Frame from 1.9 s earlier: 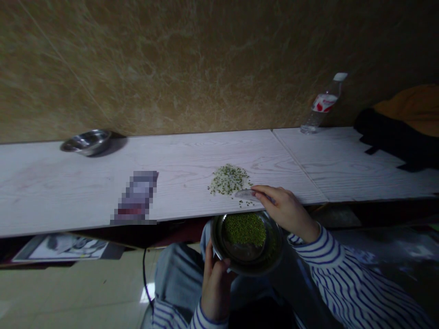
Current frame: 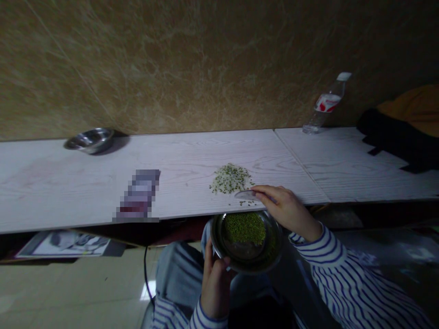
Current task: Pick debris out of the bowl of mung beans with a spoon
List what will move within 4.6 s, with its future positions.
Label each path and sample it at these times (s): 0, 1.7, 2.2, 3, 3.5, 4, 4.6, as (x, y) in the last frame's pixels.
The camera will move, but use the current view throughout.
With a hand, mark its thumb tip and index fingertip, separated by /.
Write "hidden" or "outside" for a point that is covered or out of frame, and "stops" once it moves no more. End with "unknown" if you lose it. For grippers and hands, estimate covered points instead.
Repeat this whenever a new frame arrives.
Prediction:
steel bowl of green mung beans: (247, 240) (236, 246) (239, 245) (243, 244) (243, 245) (241, 244) (238, 243)
clear plastic scraping tool: (245, 194) (252, 210) (263, 206) (266, 195) (246, 164) (226, 160) (228, 168)
left hand: (225, 254)/(214, 231) (217, 265)/(209, 242) (223, 266)/(212, 242) (225, 260)/(214, 239) (222, 258)/(213, 240) unknown
right hand: (258, 195)/(249, 190) (268, 212)/(258, 205) (281, 210)/(272, 201) (282, 197)/(273, 191) (256, 164)/(250, 160) (233, 158)/(226, 155) (236, 166)/(227, 164)

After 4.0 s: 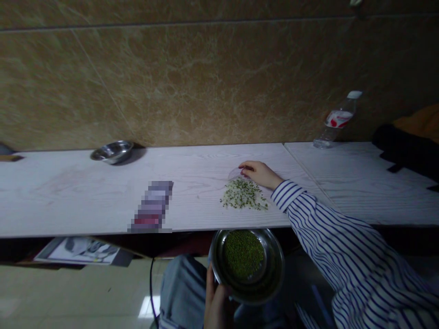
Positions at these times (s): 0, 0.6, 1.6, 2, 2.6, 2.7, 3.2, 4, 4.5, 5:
steel bowl of green mung beans: (251, 264) (249, 263) (245, 260) (222, 259) (206, 260) (207, 258) (208, 259) (204, 257) (199, 255) (195, 255)
clear plastic scraping tool: (236, 174) (238, 182) (238, 179) (216, 168) (215, 188) (213, 192) (223, 197) (223, 179) (213, 183) (194, 185)
right hand: (243, 172)/(236, 169) (246, 181)/(238, 179) (248, 180)/(243, 175) (221, 171)/(221, 168) (220, 192)/(221, 189) (217, 195)/(218, 191) (228, 199)/(230, 196) (227, 182)/(229, 179) (219, 184)/(218, 182) (201, 184)/(200, 183)

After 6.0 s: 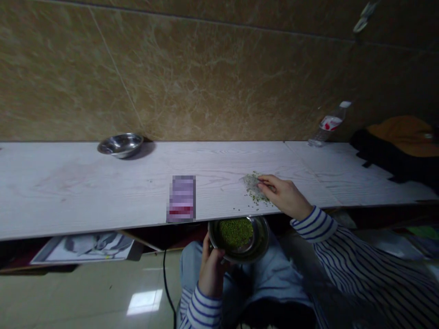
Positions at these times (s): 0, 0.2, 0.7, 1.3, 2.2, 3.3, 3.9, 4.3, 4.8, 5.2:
steel bowl of green mung beans: (239, 237) (240, 236) (240, 236) (240, 236) (239, 235) (251, 235) (253, 235) (255, 234) (259, 235) (264, 238)
clear plastic scraping tool: (251, 183) (255, 189) (254, 193) (247, 196) (239, 211) (265, 202) (265, 203) (261, 201) (260, 212) (282, 207)
left hand: (222, 247)/(213, 229) (224, 246)/(214, 229) (223, 245)/(214, 228) (225, 246)/(215, 228) (224, 245)/(214, 227) (236, 243)/(224, 225) (238, 243)/(226, 225) (240, 242)/(228, 224) (245, 242)/(234, 223) (248, 244)/(235, 227)
right hand: (260, 186)/(255, 181) (264, 190)/(259, 185) (263, 195)/(257, 190) (257, 198)/(250, 193) (250, 211)/(243, 211) (276, 204)/(268, 201) (277, 206)/(268, 202) (274, 207)/(265, 203) (275, 216)/(266, 213) (297, 211)/(288, 206)

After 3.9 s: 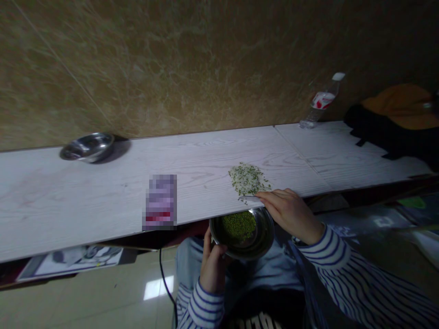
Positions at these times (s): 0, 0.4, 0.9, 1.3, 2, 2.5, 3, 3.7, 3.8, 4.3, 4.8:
steel bowl of green mung beans: (241, 231) (243, 231) (246, 231) (253, 233) (259, 234) (260, 232) (257, 230) stops
clear plastic scraping tool: (250, 198) (246, 196) (245, 209) (269, 200) (272, 190) (269, 193) (268, 191) (266, 191) (266, 192) (264, 194) (261, 191)
left hand: (225, 243)/(214, 223) (226, 242)/(215, 222) (231, 241)/(221, 221) (235, 243)/(223, 223) (243, 247)/(231, 227) (246, 244)/(233, 225) (244, 242)/(229, 223) (243, 241)/(228, 224) stops
right hand: (263, 200)/(254, 196) (260, 201)/(251, 197) (260, 212)/(252, 209) (284, 204)/(275, 200) (287, 194)/(277, 190) (286, 195)/(274, 193) (285, 195)/(274, 192) (283, 195)/(272, 192) (283, 196)/(272, 193) (280, 197)/(270, 194) (277, 196)/(267, 193)

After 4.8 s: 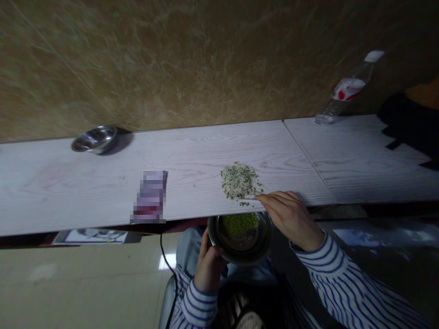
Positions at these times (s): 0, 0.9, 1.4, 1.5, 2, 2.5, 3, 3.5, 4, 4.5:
clear plastic scraping tool: (248, 196) (243, 203) (242, 216) (249, 210) (235, 197) (234, 182) (241, 175) (244, 183) (249, 190) (254, 193)
right hand: (265, 204)/(255, 199) (260, 207)/(249, 204) (261, 223)/(249, 218) (266, 218)/(255, 212) (249, 201)/(241, 197) (246, 181)/(239, 178) (254, 179)/(246, 175) (259, 189)/(249, 186) (263, 196)/(254, 193) (271, 202)/(260, 196)

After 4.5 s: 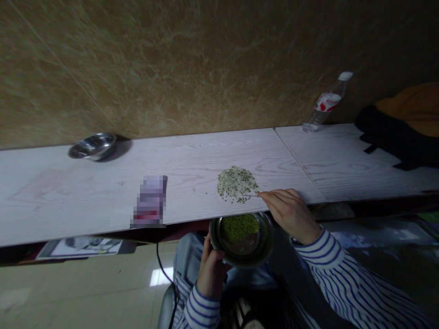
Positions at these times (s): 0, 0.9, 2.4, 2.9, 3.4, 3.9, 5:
clear plastic scraping tool: (251, 194) (253, 202) (253, 200) (246, 205) (249, 206) (254, 210) (251, 209)
right hand: (267, 201)/(257, 197) (269, 208)/(259, 204) (266, 207)/(259, 201) (260, 210)/(252, 204) (264, 212)/(256, 206) (270, 216)/(261, 211) (265, 215)/(256, 209)

